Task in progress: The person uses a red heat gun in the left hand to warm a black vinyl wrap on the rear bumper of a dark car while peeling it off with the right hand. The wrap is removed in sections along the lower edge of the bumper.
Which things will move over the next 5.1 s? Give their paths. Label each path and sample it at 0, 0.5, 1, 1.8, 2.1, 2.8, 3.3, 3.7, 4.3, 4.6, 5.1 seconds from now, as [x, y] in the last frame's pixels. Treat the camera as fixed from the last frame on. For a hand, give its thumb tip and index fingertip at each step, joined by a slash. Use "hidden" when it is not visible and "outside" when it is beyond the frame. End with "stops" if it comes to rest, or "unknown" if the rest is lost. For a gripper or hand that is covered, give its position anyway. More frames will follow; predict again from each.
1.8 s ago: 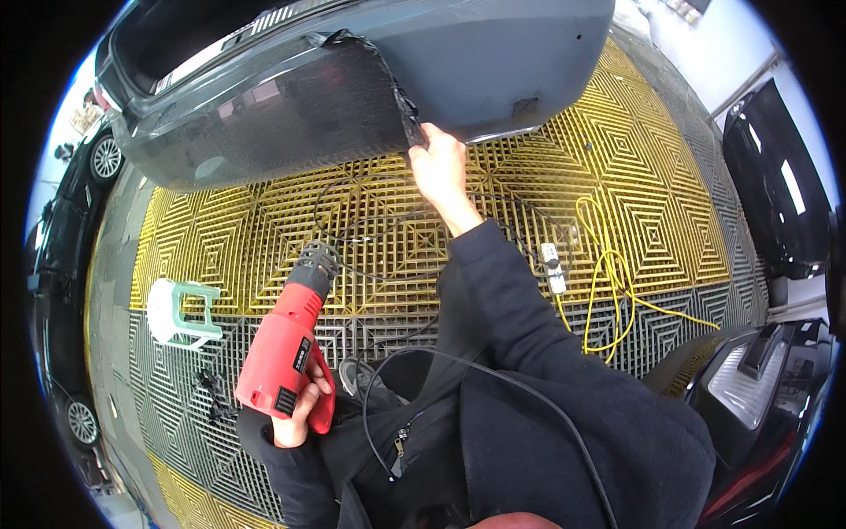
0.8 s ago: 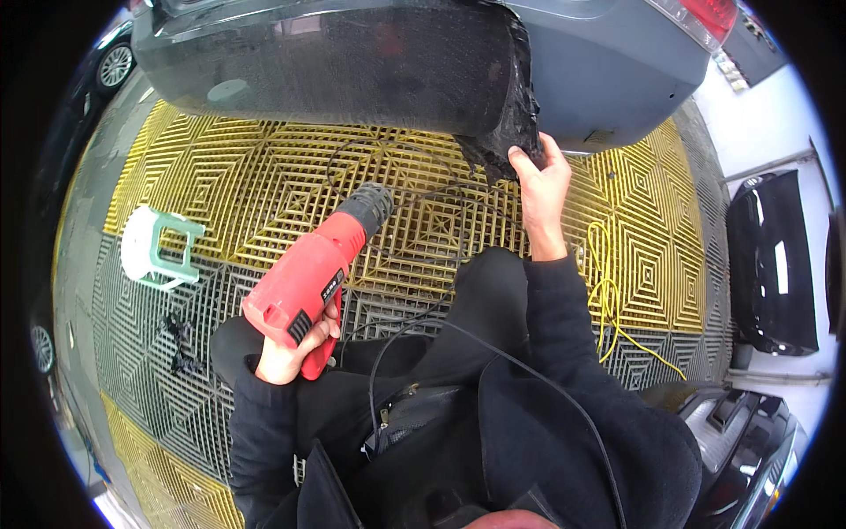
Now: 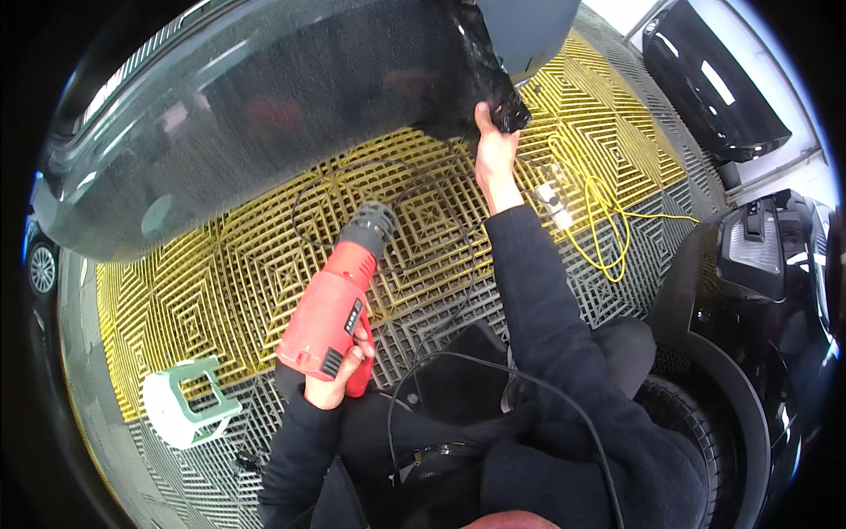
red heat gun: [336, 302] [338, 308] [339, 297] [340, 293] [347, 290] [346, 286] [343, 287] [349, 291] [348, 294] [345, 296] [347, 288]
black vinyl wrap: [492, 79] [468, 72] [467, 76] [474, 82] [472, 88] [477, 72] [479, 69] [467, 67] [461, 63] [461, 63] [472, 66]
left hand: [360, 350]/[358, 330] [368, 351]/[364, 332] [368, 343]/[365, 320] [369, 339]/[364, 320] [366, 339]/[365, 322] [364, 341]/[364, 320] [367, 342]/[364, 322] [376, 345]/[374, 325] [377, 349]/[371, 325] [375, 350]/[371, 329] [374, 338]/[369, 316]
right hand: [482, 103]/[488, 95] [460, 93]/[463, 85] [462, 95]/[461, 90] [464, 115]/[473, 101] [464, 126]/[479, 106] [466, 84]/[481, 68] [482, 86]/[482, 67] [467, 86]/[469, 73] [462, 87]/[466, 77] [462, 89]/[465, 87] [470, 84]/[488, 65]

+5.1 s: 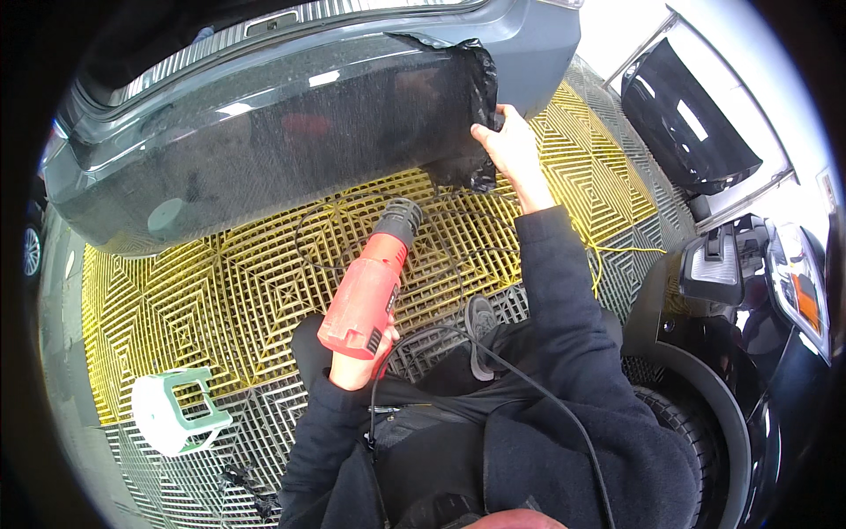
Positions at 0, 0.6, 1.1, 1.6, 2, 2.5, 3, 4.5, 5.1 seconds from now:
red heat gun: [369, 287] [371, 291] [368, 296] [364, 288] [360, 288] [357, 299] [357, 301] [356, 301] [356, 277]
black vinyl wrap: [482, 110] [477, 96] [471, 93] [479, 95] [472, 91] [469, 90] [463, 88] [457, 93] [456, 85]
left hand: [391, 332]/[387, 312] [395, 337]/[392, 318] [391, 342]/[389, 324] [389, 332]/[386, 317] [385, 332]/[381, 317] [382, 345]/[379, 328] [383, 347]/[380, 333] [384, 347]/[383, 333] [383, 324]/[379, 304]
right hand: [481, 125]/[495, 109] [473, 109]/[474, 100] [469, 108]/[469, 101] [476, 112]/[477, 98] [477, 76]/[480, 64] [470, 73]/[474, 75] [463, 77]/[467, 76] [451, 52]/[450, 44] [460, 91]/[483, 62]

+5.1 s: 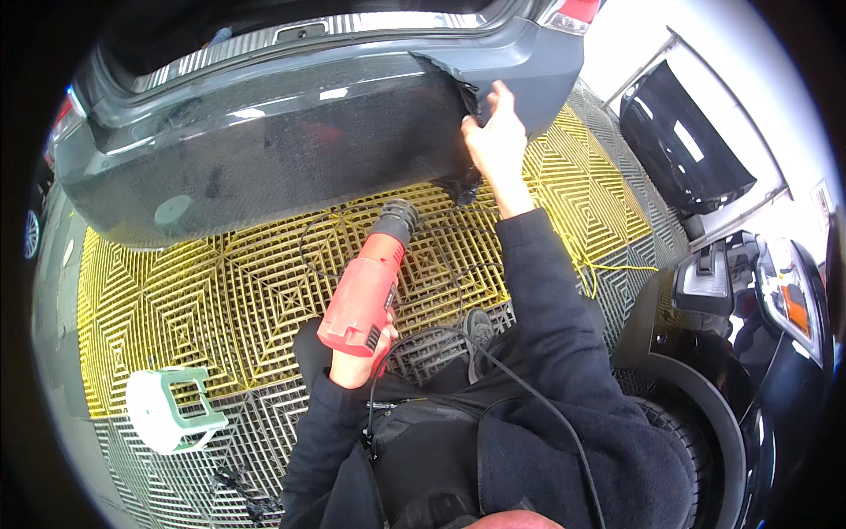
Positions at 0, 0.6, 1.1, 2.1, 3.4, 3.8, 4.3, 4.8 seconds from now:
red heat gun: [366, 286] [369, 302] [359, 304] [342, 322] [318, 324] [321, 318] [326, 315] [330, 319]
black vinyl wrap: [469, 106] [471, 113] [470, 115] [483, 138] [479, 141] [470, 136] [476, 136] [478, 131]
left hand: [390, 331]/[387, 313] [392, 348]/[389, 328] [383, 349]/[381, 330] [370, 364]/[363, 346] [343, 366]/[336, 346] [346, 361]/[341, 344] [350, 357]/[344, 338] [354, 360]/[348, 340]
right hand: [473, 113]/[496, 85] [477, 120]/[477, 107] [473, 125]/[474, 112] [483, 163]/[488, 151] [495, 162]/[488, 159] [473, 159]/[486, 164] [475, 164]/[487, 160] [484, 160]/[490, 152]

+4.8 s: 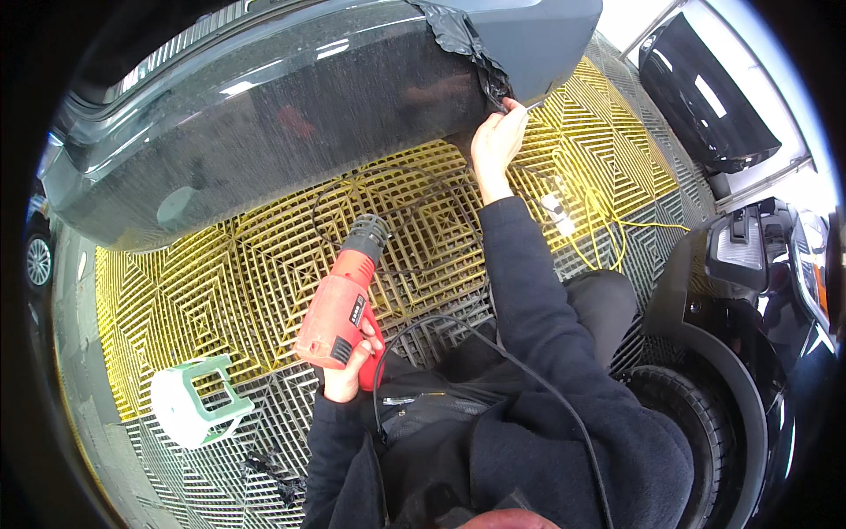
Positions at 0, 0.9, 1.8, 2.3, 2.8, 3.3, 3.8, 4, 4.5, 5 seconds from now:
red heat gun: [341, 302] [355, 309] [368, 329] [371, 322] [374, 298] [372, 301] [374, 309] [377, 314] [378, 322] [367, 320]
black vinyl wrap: [492, 82] [495, 74] [499, 71] [497, 68] [502, 74] [492, 59] [492, 51] [490, 48] [486, 50] [481, 46]
left hand: [370, 343]/[362, 322] [381, 351]/[376, 331] [397, 368]/[389, 350] [400, 363]/[393, 345] [399, 337]/[392, 316] [396, 342]/[390, 319] [402, 348]/[395, 329] [405, 352]/[399, 336] [405, 361]/[401, 344] [390, 354]/[388, 326]
right hand: [501, 114]/[507, 104] [485, 92]/[498, 108] [500, 94]/[507, 125] [502, 102]/[499, 131] [494, 98]/[525, 92] [499, 80]/[508, 74] [490, 60]/[491, 72] [490, 59]/[488, 73] [489, 64]/[487, 78] [472, 58]/[503, 46]

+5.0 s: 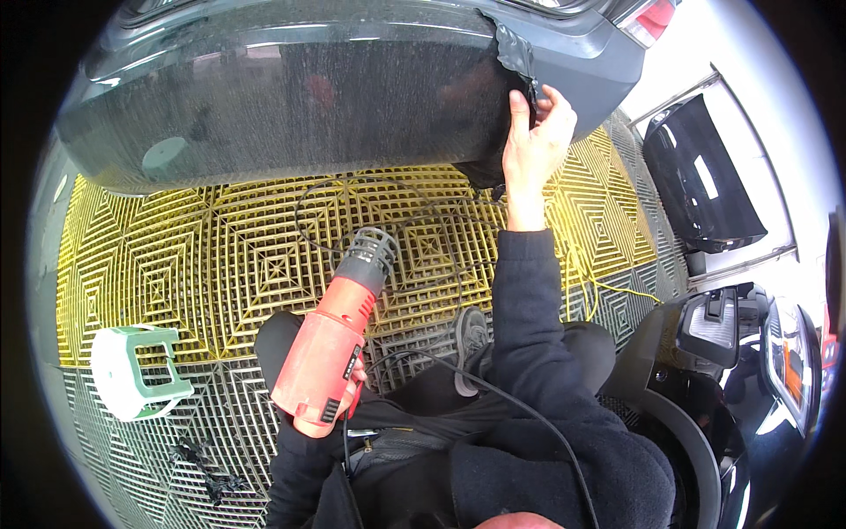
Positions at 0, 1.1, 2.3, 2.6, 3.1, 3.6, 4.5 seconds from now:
red heat gun: [333, 337] [331, 322] [338, 342] [334, 333] [331, 318] [325, 343] [326, 321]
black vinyl wrap: [526, 82] [537, 75] [511, 89] [511, 87] [505, 85] [506, 100] [510, 121]
left hand: [351, 378]/[354, 349] [353, 372]/[355, 351] [364, 395]/[360, 371] [357, 384]/[354, 360] [355, 370]/[352, 349] [352, 394]/[349, 371] [349, 372]/[346, 345]
right hand: [514, 92]/[547, 90] [530, 73]/[547, 78] [506, 63]/[517, 86] [500, 69]/[504, 81] [508, 59]/[518, 50] [511, 50]/[515, 48] [485, 160]/[515, 150]

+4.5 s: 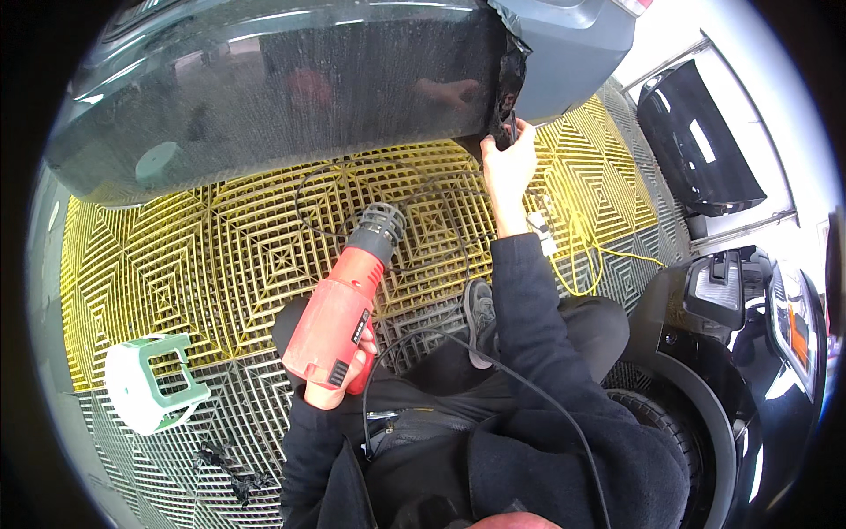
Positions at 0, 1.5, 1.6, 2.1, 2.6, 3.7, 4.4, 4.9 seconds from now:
red heat gun: [341, 304] [338, 304] [338, 302] [336, 310] [311, 332] [313, 332] [317, 314] [321, 337]
black vinyl wrap: [506, 93] [513, 111] [511, 114] [511, 118] [512, 120] [507, 120] [520, 96] [519, 90]
left hand: [369, 353]/[363, 326] [361, 355]/[358, 333] [361, 356]/[358, 333] [358, 357]/[353, 337] [339, 377]/[329, 351] [338, 379]/[331, 355] [340, 358]/[335, 340] [346, 381]/[339, 356]
right hand: [484, 133]/[513, 121] [488, 150]/[505, 143] [480, 151]/[492, 142] [483, 147]/[495, 138] [486, 151]/[496, 140] [482, 165]/[485, 157] [501, 126]/[518, 124] [501, 130]/[507, 113]

